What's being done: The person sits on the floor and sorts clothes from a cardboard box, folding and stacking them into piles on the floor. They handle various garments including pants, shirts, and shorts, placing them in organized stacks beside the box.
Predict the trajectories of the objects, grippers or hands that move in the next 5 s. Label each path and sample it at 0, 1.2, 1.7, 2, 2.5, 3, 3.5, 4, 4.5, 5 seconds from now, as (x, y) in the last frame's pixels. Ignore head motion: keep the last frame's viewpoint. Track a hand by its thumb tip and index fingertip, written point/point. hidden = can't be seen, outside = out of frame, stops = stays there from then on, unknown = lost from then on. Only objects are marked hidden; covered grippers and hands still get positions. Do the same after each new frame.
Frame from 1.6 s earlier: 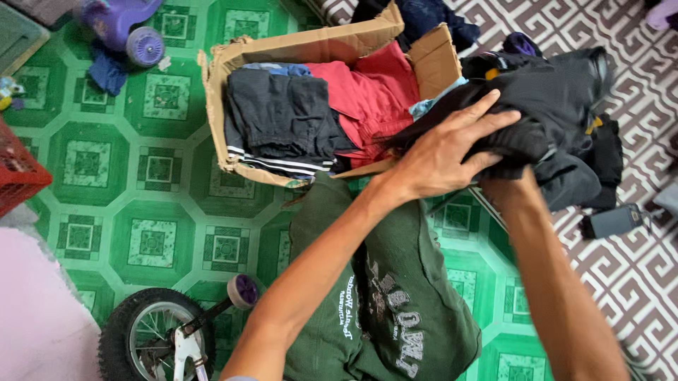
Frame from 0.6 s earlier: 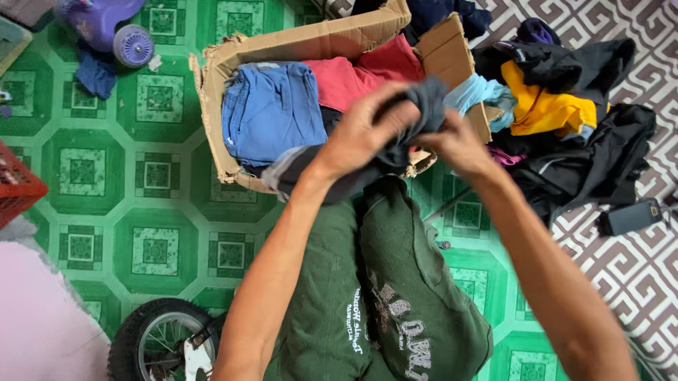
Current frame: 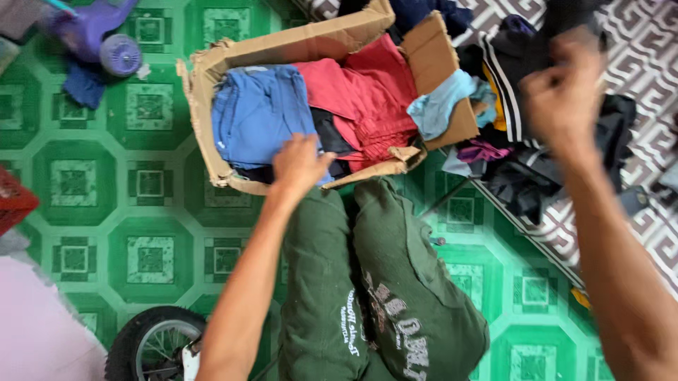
dark shorts with white stripes: (530, 69) outside stops
red drawstring shorts: (366, 97) (543, 57) (566, 94) (549, 94) (551, 119) stops
grey shorts with red trim: hidden (370, 113) (370, 113) (370, 113) (373, 114) (455, 75) (523, 38) (512, 25) stops
denim shorts with tan trim: hidden hidden hidden hidden hidden (364, 96) (364, 96) (364, 96) (355, 112) (367, 106)
left hand: (332, 159)/(313, 146) (340, 151)/(337, 141) (341, 153)/(338, 142) (339, 152)/(337, 141) (342, 147)/(344, 133) (373, 132)/(362, 109) (348, 150)/(335, 132) (351, 156)/(338, 141) (326, 145)/(325, 135) (332, 141)/(328, 132)
right hand: (539, 82)/(542, 65) (601, 6)/outside (475, 134)/(492, 87) (598, 70)/(604, 50) (404, 137)/(398, 113) (509, 78)/(511, 74) (585, 64)/(609, 46) (444, 87)/(440, 70) (367, 116)/(371, 107) (378, 113)/(374, 117)

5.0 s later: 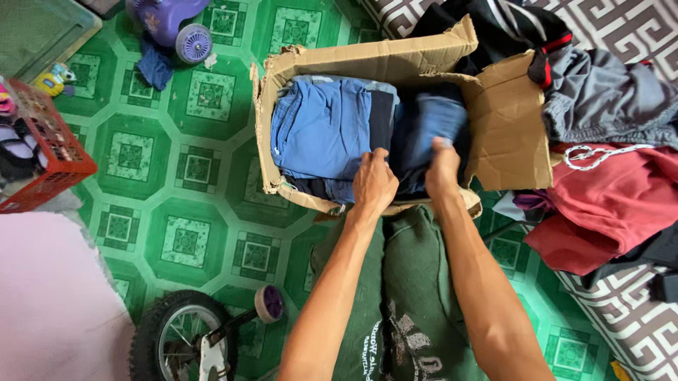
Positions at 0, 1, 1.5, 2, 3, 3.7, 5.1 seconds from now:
denim shorts with tan trim: (429, 132) (377, 184) (466, 155) (657, 117) (659, 83) hidden hidden
dark blue jeans: hidden hidden hidden (438, 148) (521, 104) (669, 99) (669, 99)
light blue trousers: (323, 129) (323, 129) (323, 129) (323, 129) (323, 129) (323, 129) (374, 129)
left hand: (385, 163)/(382, 152) (355, 181)/(371, 182) (436, 111)/(479, 109) (596, 109)/(589, 106) (495, 115)/(478, 112) (424, 171)/(422, 161) (320, 170)/(322, 167)
right hand: (434, 138)/(428, 140) (472, 163)/(454, 159) (640, 174)/(594, 170) outside (594, 135)/(591, 147) (538, 243)/(536, 239) (450, 107)/(440, 110)

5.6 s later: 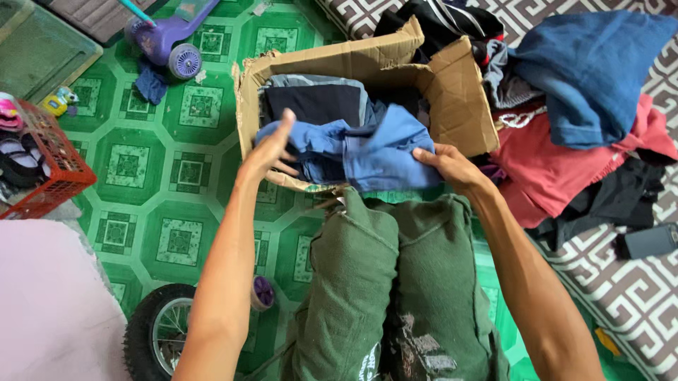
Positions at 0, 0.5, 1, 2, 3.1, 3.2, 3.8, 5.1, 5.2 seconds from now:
light blue trousers: (360, 150) (426, 108) (589, 55) (589, 55) (589, 55) (589, 55) (589, 55) hidden hidden
dark navy trousers: (315, 106) (315, 106) (315, 106) (325, 122) (326, 121) (320, 121) (330, 128) (536, 60) (536, 60)
left hand: (286, 121)/(291, 143) (443, 75)/(426, 87) (400, 129)/(386, 125) (311, 145)/(301, 133) (366, 105)/(357, 103) (364, 119)/(355, 111) (289, 136)/(266, 119) (314, 138)/(295, 123) (296, 136)/(271, 125)
right hand: (416, 154)/(409, 159) (470, 121)/(464, 121) (551, 146)/(540, 141) (359, 139)/(372, 133) (439, 78)/(421, 86) (488, 36)/(466, 54) (370, 130)/(379, 117) (518, 88)/(508, 82) (470, 97)/(462, 93)

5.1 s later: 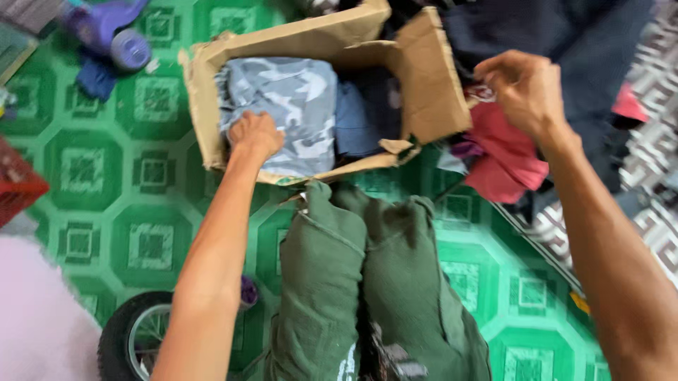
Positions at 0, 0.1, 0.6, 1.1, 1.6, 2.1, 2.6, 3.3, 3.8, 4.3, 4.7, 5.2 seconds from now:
grey camouflage shorts: (284, 111) (284, 111) (288, 114) (279, 115) (282, 115) (278, 109) (289, 113) (262, 103) (218, 107) (17, 164) (169, 211) (169, 211)
frayed blue denim shorts: hidden hidden hidden hidden (315, 106) (315, 106) (315, 106) (315, 106) (315, 106) (315, 106) (315, 106) (307, 121)
left hand: (284, 136)/(263, 121) (265, 135)/(237, 124) (256, 135)/(240, 130) (328, 190)/(310, 136) (265, 143)/(260, 133) (259, 108)/(259, 104) (308, 109)/(286, 99) (284, 114)/(262, 109) (163, 145)/(136, 115) (73, 217)/(11, 193) (228, 207)/(228, 198) (267, 148)/(227, 132)
right hand: (491, 76)/(481, 70) (441, 88)/(432, 83) (329, 150)/(335, 144) (344, 120)/(338, 132) (351, 137)/(341, 135) (347, 121)/(347, 118) (328, 73)/(328, 74) (292, 144)/(288, 131) (337, 159)/(331, 160) (341, 145)/(335, 144) (319, 158)/(317, 154) (327, 163)/(330, 149)

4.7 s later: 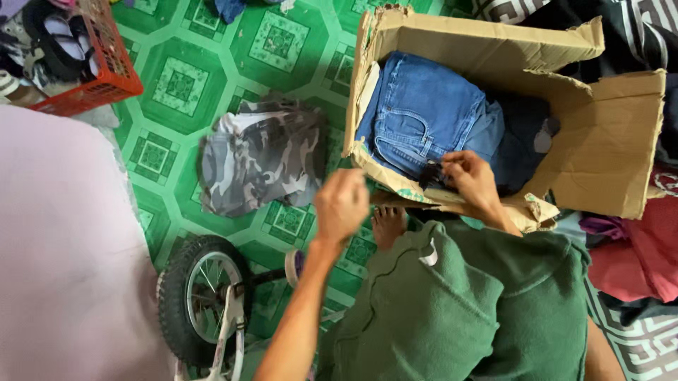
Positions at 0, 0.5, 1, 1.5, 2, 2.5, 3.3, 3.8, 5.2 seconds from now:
frayed blue denim shorts: (424, 116) (423, 120) (418, 121) (425, 108) (429, 115) outside (670, 99) stops
slate blue shorts: (487, 132) (487, 132) (487, 132) (487, 132) (487, 132) (487, 132) (487, 132) (485, 118) (463, 152)
left hand: (358, 180)/(361, 172) (393, 134)/(365, 103) (386, 128)/(382, 126) (428, 116)/(417, 118) (423, 137)/(432, 118) outside (413, 152)/(415, 147) (430, 158)/(429, 157) (394, 138)/(412, 148)
right hand: (447, 165)/(443, 160) (448, 172)/(453, 159) (423, 178)/(437, 146) (420, 162)/(441, 129) (452, 157)/(459, 163) outside (573, 196)/(563, 204) (470, 143)/(482, 132) (499, 157)/(509, 149)

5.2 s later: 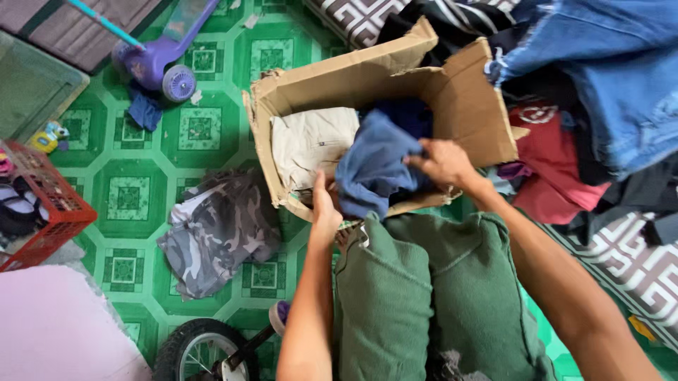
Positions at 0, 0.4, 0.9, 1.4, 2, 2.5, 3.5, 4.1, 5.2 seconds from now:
slate blue shorts: (379, 164) (578, 38) (563, 37) stops
beige shorts: (312, 146) (312, 146) (312, 146) (312, 146) (314, 143) (303, 154) (477, 123) outside hidden
left hand: (320, 172)/(341, 173) (320, 171)/(331, 173) (353, 186)/(351, 187) (358, 183)/(354, 186) (356, 181)/(356, 186) (358, 186)/(356, 187) (483, 96)/(496, 58) (395, 125)/(402, 122) (357, 200)/(336, 154)
right hand: (404, 160)/(413, 149) outside (548, 89)/(538, 87) (348, 152)/(349, 141) (327, 125)/(339, 99) (338, 161)/(343, 157) (485, 98)/(462, 93) (665, 110)/(654, 105) (344, 152)/(361, 141)

